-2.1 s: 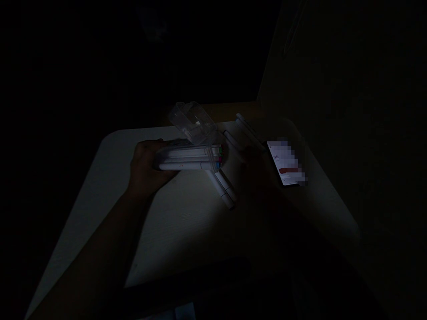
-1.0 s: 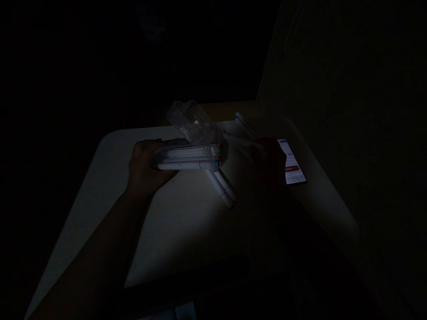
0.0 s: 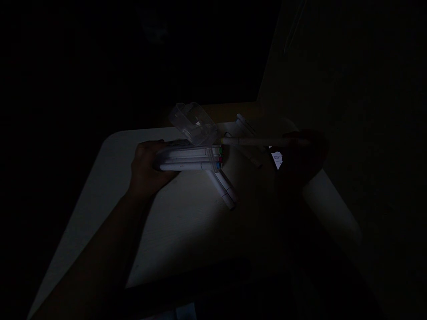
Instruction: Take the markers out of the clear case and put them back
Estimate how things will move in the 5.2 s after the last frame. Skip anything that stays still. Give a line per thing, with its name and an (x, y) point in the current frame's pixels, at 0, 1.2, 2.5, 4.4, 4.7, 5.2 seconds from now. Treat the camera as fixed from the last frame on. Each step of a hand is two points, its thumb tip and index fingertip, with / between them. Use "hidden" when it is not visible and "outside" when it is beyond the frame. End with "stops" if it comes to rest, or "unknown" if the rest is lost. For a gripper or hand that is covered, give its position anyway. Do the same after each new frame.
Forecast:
white marker: (264, 142) (237, 152) (209, 155) hidden hidden hidden
white marker: (244, 150) (244, 150) (244, 150) hidden (245, 149) (252, 147)
right hand: (294, 141)/(303, 132) (264, 150)/(263, 141) (241, 157)/(233, 146) unknown

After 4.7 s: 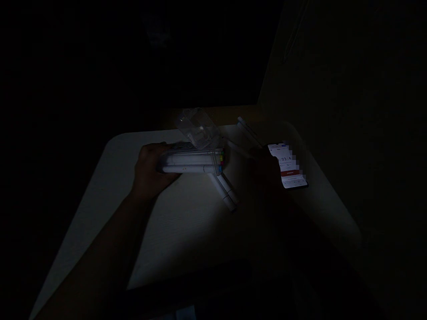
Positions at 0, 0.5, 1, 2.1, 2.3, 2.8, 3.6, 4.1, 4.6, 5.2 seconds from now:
white marker: (244, 152) (250, 150) hidden (203, 159) (198, 159) (192, 159) hidden hidden hidden hidden
white marker: (227, 187) (227, 187) (227, 187) (227, 187) (227, 187) (227, 187) (225, 179) (232, 173) (249, 152) (262, 142)
white marker: (222, 192) (222, 192) (222, 192) (222, 192) (222, 192) (222, 192) (219, 182) (227, 178) (243, 158) (245, 162)
right hand: (245, 155)/(247, 147) (256, 150)/(261, 135) unknown

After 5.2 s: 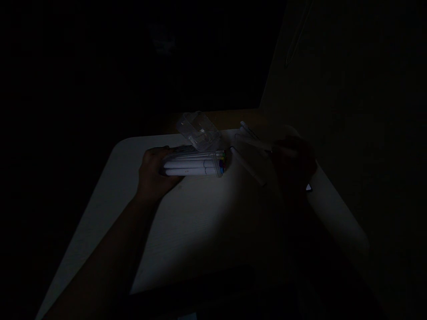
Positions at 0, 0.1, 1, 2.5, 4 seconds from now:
white marker: (266, 147) (269, 147) (235, 152) hidden hidden
white marker: (248, 166) (248, 166) (248, 166) hidden (257, 149)
right hand: (274, 148)/(284, 138) (282, 145)/(296, 135) (250, 151)/(253, 134) unknown

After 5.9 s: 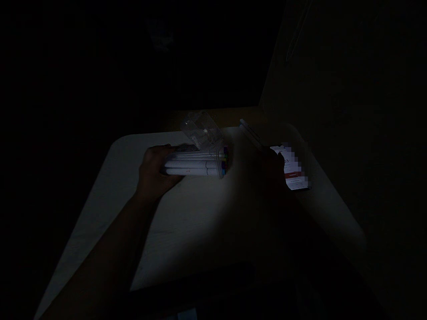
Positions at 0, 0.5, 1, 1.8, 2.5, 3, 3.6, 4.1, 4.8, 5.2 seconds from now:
white marker: (252, 138) (253, 142) (254, 145) (256, 152) (264, 148) (252, 152) (219, 156) (201, 156) hidden hidden

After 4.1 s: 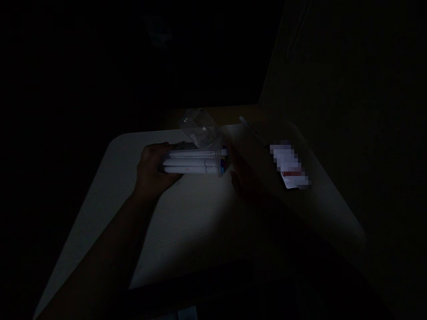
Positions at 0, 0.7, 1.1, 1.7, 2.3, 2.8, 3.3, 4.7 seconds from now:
white marker: (254, 133) (254, 133) (255, 138) (254, 140) (248, 146) (255, 148) (267, 140) (203, 158)
right hand: (232, 172)/(226, 146) (256, 156)/(258, 143) (257, 156)/(256, 151) (255, 157)/(252, 150) (257, 150)/(256, 150) (265, 144)/(264, 138) (299, 137)/(306, 125) (234, 167)/(228, 145)

